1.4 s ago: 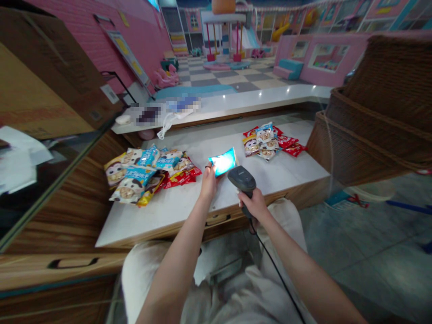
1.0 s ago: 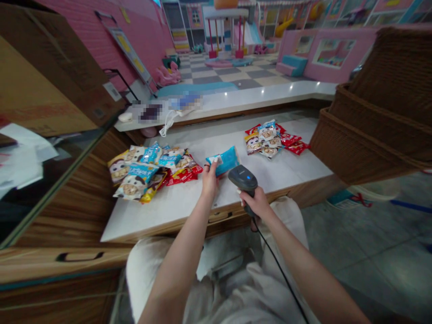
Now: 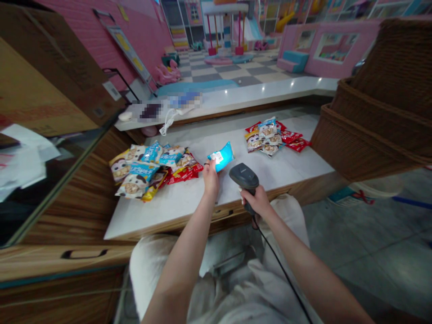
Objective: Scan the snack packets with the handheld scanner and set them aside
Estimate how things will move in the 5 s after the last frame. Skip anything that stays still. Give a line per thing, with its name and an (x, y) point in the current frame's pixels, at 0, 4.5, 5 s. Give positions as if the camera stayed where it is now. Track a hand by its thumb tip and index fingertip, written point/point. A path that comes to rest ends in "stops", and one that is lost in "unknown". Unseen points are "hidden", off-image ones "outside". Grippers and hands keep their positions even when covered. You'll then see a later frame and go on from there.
dark gray handheld barcode scanner: (244, 179) (248, 197) (248, 198)
blue and white snack packet: (221, 157) (151, 154) (151, 154)
blue and white snack packet: (268, 127) hidden (228, 174)
right hand: (239, 191)/(244, 200) (242, 213)/(247, 218) (242, 212)/(247, 219)

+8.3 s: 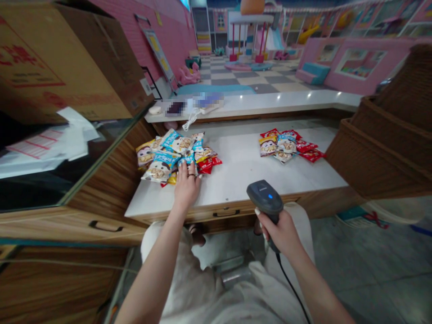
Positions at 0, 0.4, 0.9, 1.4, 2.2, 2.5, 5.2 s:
dark gray handheld barcode scanner: (266, 199) (272, 198) (288, 200) (280, 200) (266, 199) (265, 198) (292, 206)
blue and white snack packet: (187, 163) (189, 166) (188, 172) stops
yellow snack packet: (268, 146) (268, 146) (270, 144) (263, 146) (245, 170) (244, 171) (189, 148)
blue and white snack packet: (287, 143) (287, 143) (287, 143) (287, 143) (287, 143) (287, 143) (254, 160)
left hand: (198, 177)/(191, 163) (200, 176)/(195, 162) (264, 161)/(266, 143) (259, 154)/(261, 145) (236, 166)/(236, 170) (237, 167)/(236, 170) (251, 158)/(249, 156)
right hand: (255, 212)/(262, 224) (262, 211)/(268, 222) (278, 211)/(283, 221) unknown

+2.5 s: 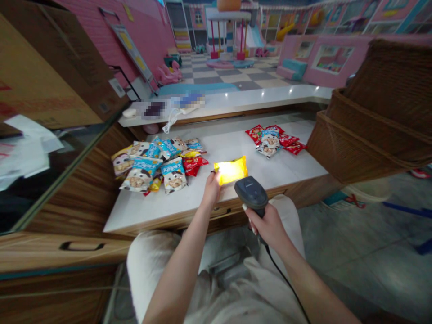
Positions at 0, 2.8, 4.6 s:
dark gray handheld barcode scanner: (252, 195) (278, 199) (256, 199)
yellow snack packet: (231, 170) (173, 152) (173, 152)
blue and white snack packet: (270, 139) (240, 158) (192, 152)
left hand: (223, 167)/(223, 170) (237, 156)/(236, 154) (186, 155)/(189, 156)
right hand: (244, 208)/(251, 218) (271, 212)/(276, 222) (247, 213)/(255, 222)

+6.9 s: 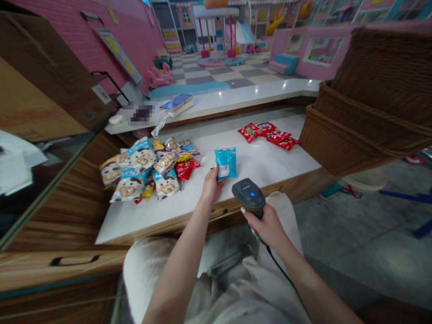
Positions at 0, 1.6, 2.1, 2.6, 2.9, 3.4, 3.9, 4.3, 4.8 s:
dark gray handheld barcode scanner: (249, 197) (257, 194) (267, 190) (267, 192) (268, 193) (255, 198) (251, 197) (252, 197) (256, 195)
blue and white snack packet: (225, 163) (200, 141) (201, 147) stops
red snack packet: (250, 132) (250, 132) (249, 131) (248, 134) (236, 151) (231, 170) (231, 170) (230, 171) (224, 160)
left hand: (218, 159)/(221, 166) (207, 136)/(200, 141) (246, 140)/(242, 128) (250, 141)/(251, 130) (232, 154)/(231, 150) (226, 167)/(222, 170) (224, 167)/(222, 169) (224, 167)/(221, 170) (216, 159)/(214, 162)
right hand: (244, 212)/(250, 219) (250, 206)/(256, 213) (260, 200)/(265, 208) unknown

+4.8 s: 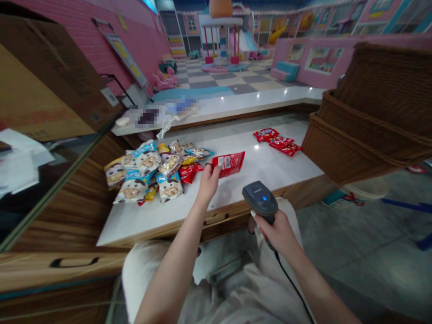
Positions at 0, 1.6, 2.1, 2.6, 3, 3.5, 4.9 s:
dark gray handheld barcode scanner: (261, 201) hidden (272, 201) (260, 206) (251, 204) (250, 205) hidden
red snack packet: (228, 164) (190, 151) (190, 151) (190, 151) (190, 151) (190, 151) hidden
red snack packet: (266, 134) (264, 134) (248, 166) (236, 178) (231, 175) (231, 178) (193, 147)
left hand: (220, 163)/(219, 166) (259, 142)/(263, 135) (239, 163)/(239, 159) (224, 173)/(223, 172) (218, 172)/(217, 171) (219, 173)/(219, 172) (276, 157)/(281, 141)

